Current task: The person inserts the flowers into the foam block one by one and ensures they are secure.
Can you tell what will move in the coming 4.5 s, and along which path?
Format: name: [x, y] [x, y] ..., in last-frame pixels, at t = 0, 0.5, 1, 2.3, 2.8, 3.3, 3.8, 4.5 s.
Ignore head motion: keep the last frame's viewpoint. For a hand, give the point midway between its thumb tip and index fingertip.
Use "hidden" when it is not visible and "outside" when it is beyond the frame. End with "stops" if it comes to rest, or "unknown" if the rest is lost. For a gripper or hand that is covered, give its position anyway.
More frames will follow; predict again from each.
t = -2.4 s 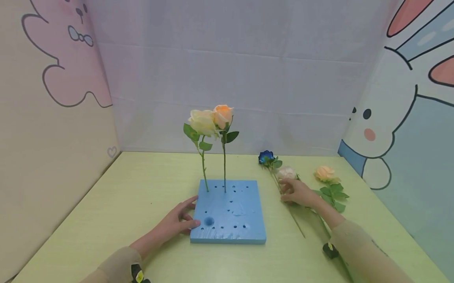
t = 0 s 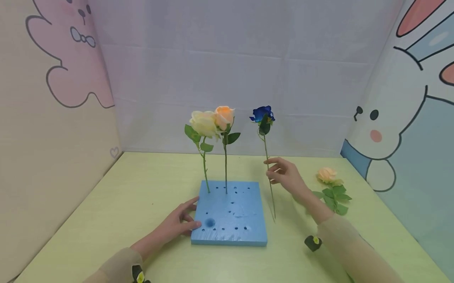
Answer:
blue rose: [267, 155] [262, 140] [258, 135] [248, 137] [246, 139] [245, 142] stops
right hand: [264, 168] [256, 159] [251, 154] [243, 161] [242, 166] [241, 170] [241, 175] [241, 180]

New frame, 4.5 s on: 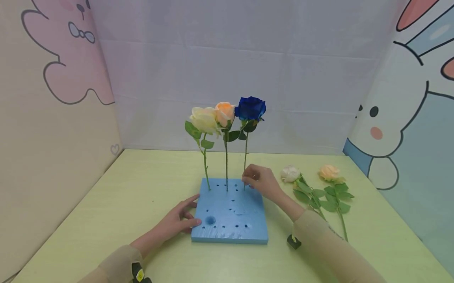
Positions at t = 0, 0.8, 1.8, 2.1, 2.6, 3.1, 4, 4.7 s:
right hand: [241, 178] [242, 179] [242, 182] [241, 182] [245, 181] [248, 180] [255, 177] [262, 172]

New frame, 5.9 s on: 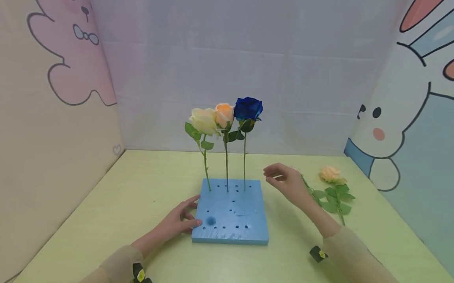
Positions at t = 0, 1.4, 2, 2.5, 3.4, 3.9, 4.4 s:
pale pink rose: [317, 205] [317, 205] [317, 205] [317, 205] [313, 208] [306, 199] [297, 180]
right hand: [264, 175] [300, 194] [310, 207] [319, 215] [315, 217] [306, 207] [295, 192]

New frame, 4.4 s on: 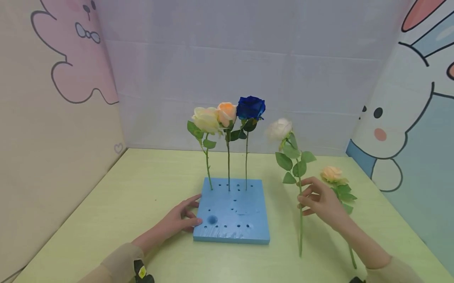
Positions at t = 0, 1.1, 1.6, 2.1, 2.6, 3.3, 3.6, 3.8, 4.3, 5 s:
pale pink rose: [299, 179] [271, 145] [246, 144] [226, 144] [213, 143] [205, 148] stops
right hand: [297, 191] [263, 174] [240, 170] [225, 168] [211, 168] [205, 172] [205, 174] [205, 176] [205, 178] [205, 181]

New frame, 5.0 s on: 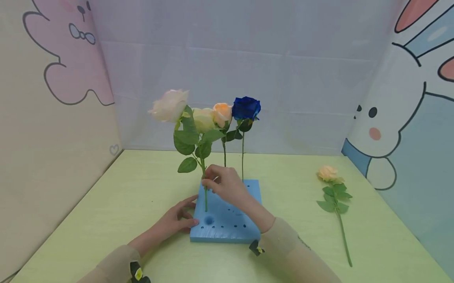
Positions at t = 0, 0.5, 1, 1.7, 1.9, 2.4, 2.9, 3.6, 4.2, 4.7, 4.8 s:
right hand: [201, 182] [201, 187] [201, 188] [199, 190] [199, 190] [202, 189] [212, 187] [253, 184] [292, 183] [323, 188] [326, 190]

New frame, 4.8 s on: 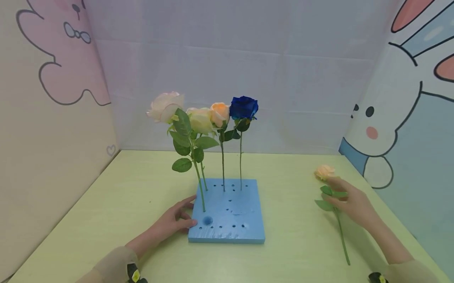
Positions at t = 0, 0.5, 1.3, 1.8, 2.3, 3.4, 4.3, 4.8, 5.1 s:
large open peach rose: [334, 204] [334, 204] [330, 204] [321, 194] [303, 175] [271, 152] [240, 154] [234, 153] [233, 154]
right hand: [324, 189] [333, 203] [331, 206] [321, 199] [301, 186] [262, 174] [232, 180] [226, 179] [224, 180]

